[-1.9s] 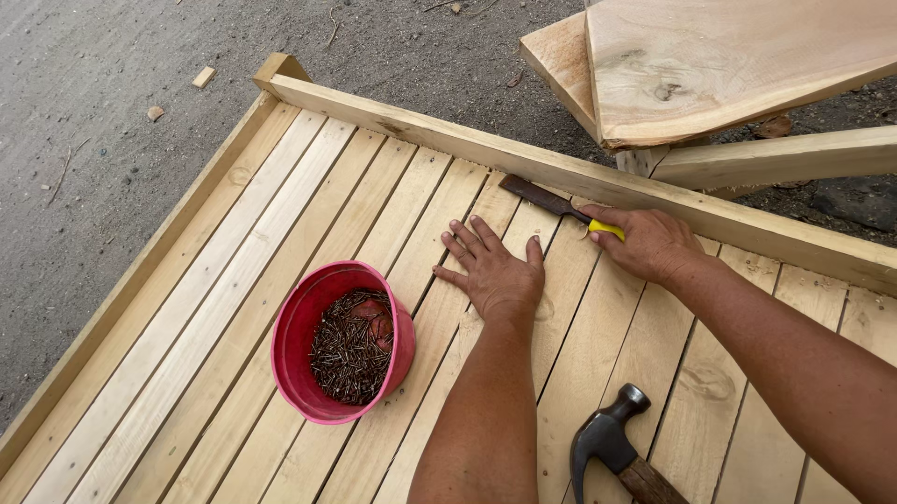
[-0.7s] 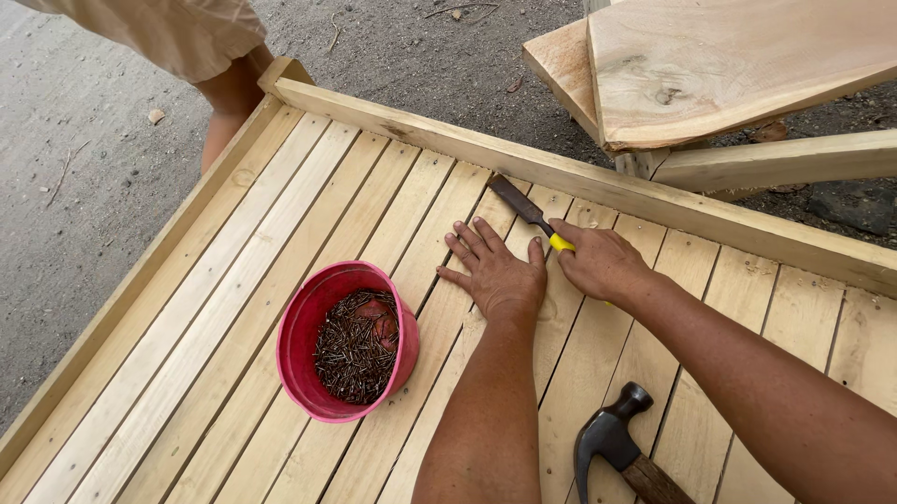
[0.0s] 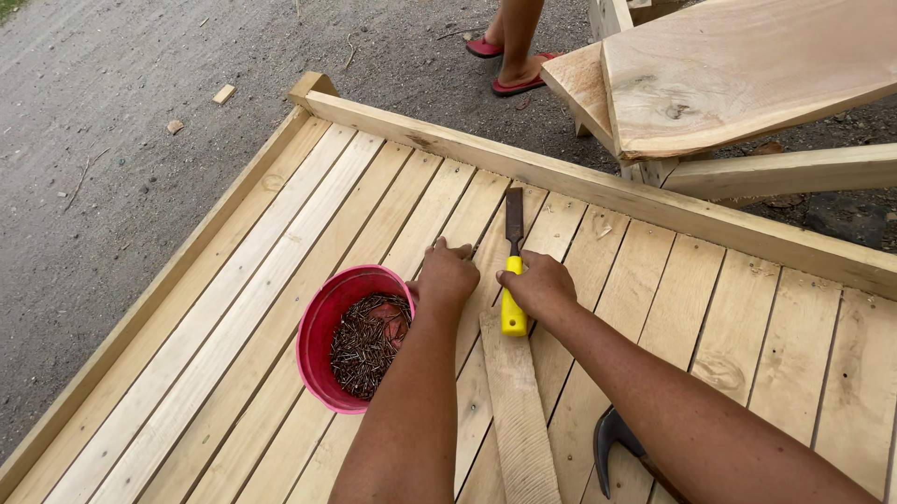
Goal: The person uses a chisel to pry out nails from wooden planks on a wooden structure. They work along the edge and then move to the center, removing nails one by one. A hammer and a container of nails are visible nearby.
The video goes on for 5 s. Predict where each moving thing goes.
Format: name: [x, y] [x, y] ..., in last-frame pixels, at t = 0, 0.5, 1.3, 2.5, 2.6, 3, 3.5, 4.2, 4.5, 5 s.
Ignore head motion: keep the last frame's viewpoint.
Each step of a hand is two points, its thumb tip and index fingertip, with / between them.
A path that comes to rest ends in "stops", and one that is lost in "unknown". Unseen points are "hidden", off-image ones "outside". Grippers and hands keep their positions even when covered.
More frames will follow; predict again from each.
chisel with yellow handle: [514, 252] [490, 244] [493, 237] [477, 230] [478, 229] [478, 220] [471, 219] [464, 219] [483, 219] [521, 236]
left hand: [471, 261]/[471, 241] [484, 266]/[479, 249] [496, 253]/[488, 232] [465, 251]/[472, 222] [467, 253]/[474, 222] [469, 241]/[478, 219] [463, 239]/[470, 217] [455, 238]/[464, 216] [484, 238]/[482, 226] [510, 251]/[512, 268]
right hand: [499, 277]/[518, 268] [528, 276]/[531, 248] [532, 305]/[542, 245] [530, 306]/[542, 245] [531, 306]/[541, 246] [530, 305]/[541, 246] [529, 307]/[539, 245] [528, 307]/[538, 246] [529, 307]/[538, 247] [514, 238]/[507, 251]

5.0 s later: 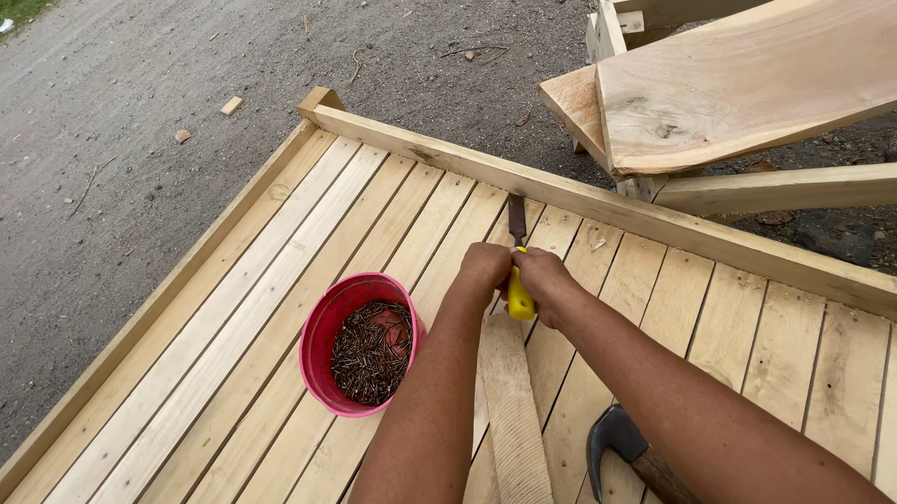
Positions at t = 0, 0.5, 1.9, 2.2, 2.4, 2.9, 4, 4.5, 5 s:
chisel with yellow handle: [519, 248] [543, 236] [560, 227] [553, 223] [556, 224] [549, 219] [555, 223] [543, 221] [539, 222]
left hand: [508, 263]/[510, 279] [533, 278]/[476, 242] stops
right hand: [512, 249]/[505, 262] [552, 263]/[556, 239] [579, 247]/[577, 231] [569, 242]/[570, 229] [572, 243]/[568, 228] [567, 235]/[565, 222] [570, 242]/[567, 225] [560, 238]/[559, 225] [556, 241]/[553, 226]

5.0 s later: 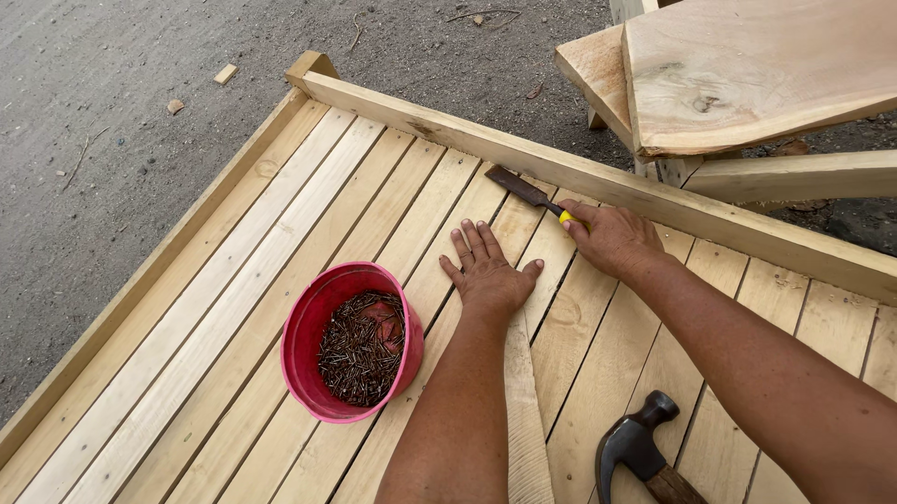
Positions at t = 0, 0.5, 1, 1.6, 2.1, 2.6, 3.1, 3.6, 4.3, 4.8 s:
chisel with yellow handle: [549, 204] [554, 208] [535, 217] [516, 218] [492, 216] [475, 217] [467, 214] [457, 211] stops
left hand: [541, 265]/[480, 227] [543, 262]/[482, 223] [541, 263]/[480, 222] [528, 270]/[479, 224] [494, 221]/[493, 234] [484, 243]/[464, 216] [456, 250]/[449, 212] [448, 241]/[448, 214] [449, 236]/[451, 213] [442, 232]/[446, 211]
right hand: [567, 225]/[565, 209] [567, 228]/[565, 212] [543, 236]/[547, 215] [517, 244]/[527, 213] [498, 226]/[491, 235] [536, 295]/[548, 231] [540, 297]/[549, 230] stops

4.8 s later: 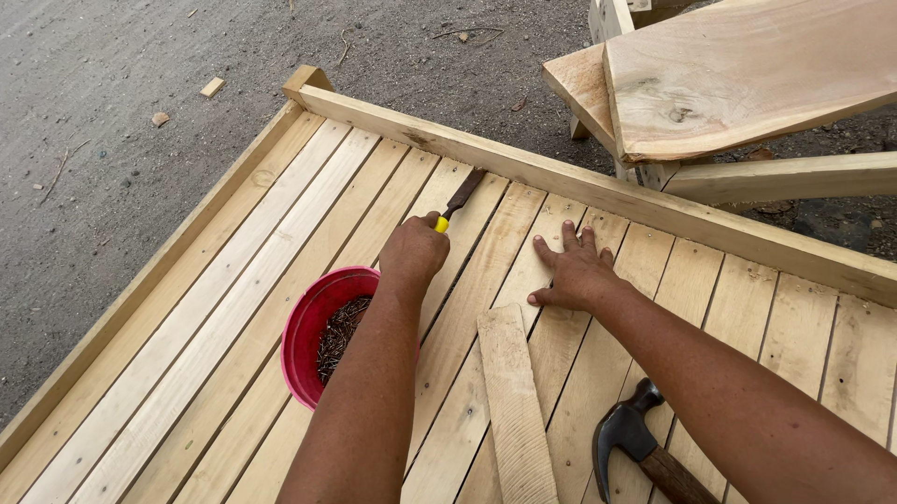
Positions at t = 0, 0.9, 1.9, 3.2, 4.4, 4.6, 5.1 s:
left hand: [435, 238]/[438, 218] [439, 236]/[440, 226] [448, 260]/[441, 232] [437, 244]/[436, 224] [444, 244]/[443, 229] [449, 253]/[445, 234] [448, 257]/[444, 235]

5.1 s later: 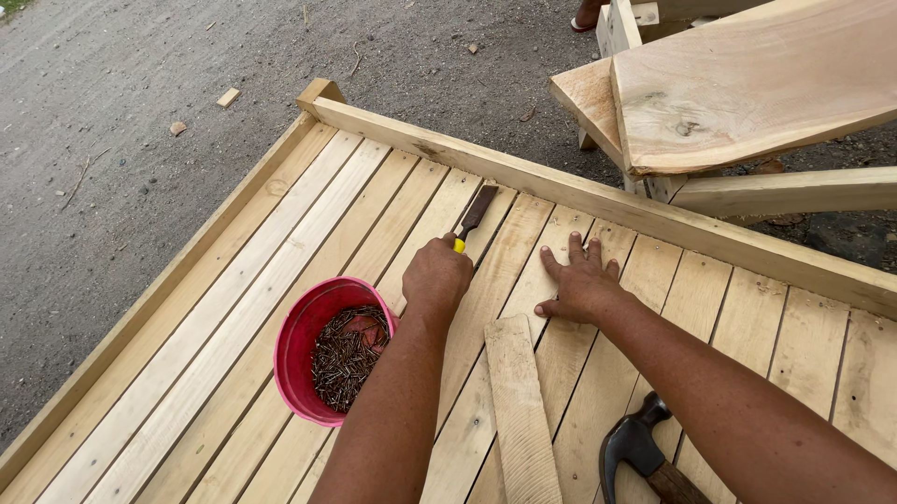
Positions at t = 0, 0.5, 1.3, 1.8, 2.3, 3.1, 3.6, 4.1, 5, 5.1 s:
chisel with yellow handle: [462, 234] [461, 236] [457, 240] [465, 233] [478, 236] [457, 223] [459, 231] [494, 229] [536, 214] [533, 212]
left hand: [456, 266]/[452, 244] [452, 270]/[449, 241] [459, 266]/[448, 252] [455, 266]/[453, 235] [475, 263]/[466, 243] [452, 251]/[446, 222] [455, 260]/[446, 238] [506, 246]/[500, 247] unknown

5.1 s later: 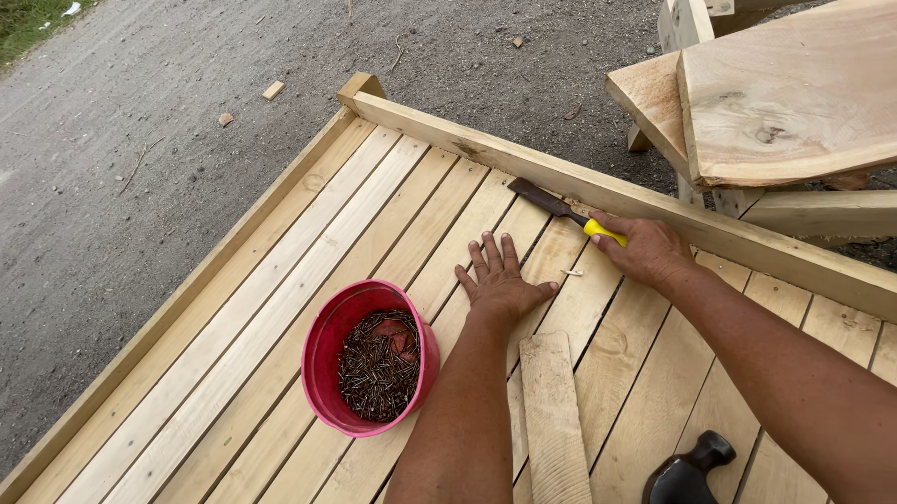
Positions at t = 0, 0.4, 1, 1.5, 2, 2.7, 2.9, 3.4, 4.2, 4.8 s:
chisel with yellow handle: [575, 217] [579, 215] [565, 209] [569, 210] [560, 208] [554, 209] [546, 209] [533, 211] [543, 215] [571, 213]
right hand: [589, 238]/[592, 215] [593, 232]/[595, 213] [577, 229]/[582, 209] [584, 232]/[588, 212] [574, 228]/[580, 209] [566, 228]/[572, 206] [556, 230]/[566, 210] [536, 223]/[546, 208] [552, 234]/[559, 217] [587, 230]/[592, 219]

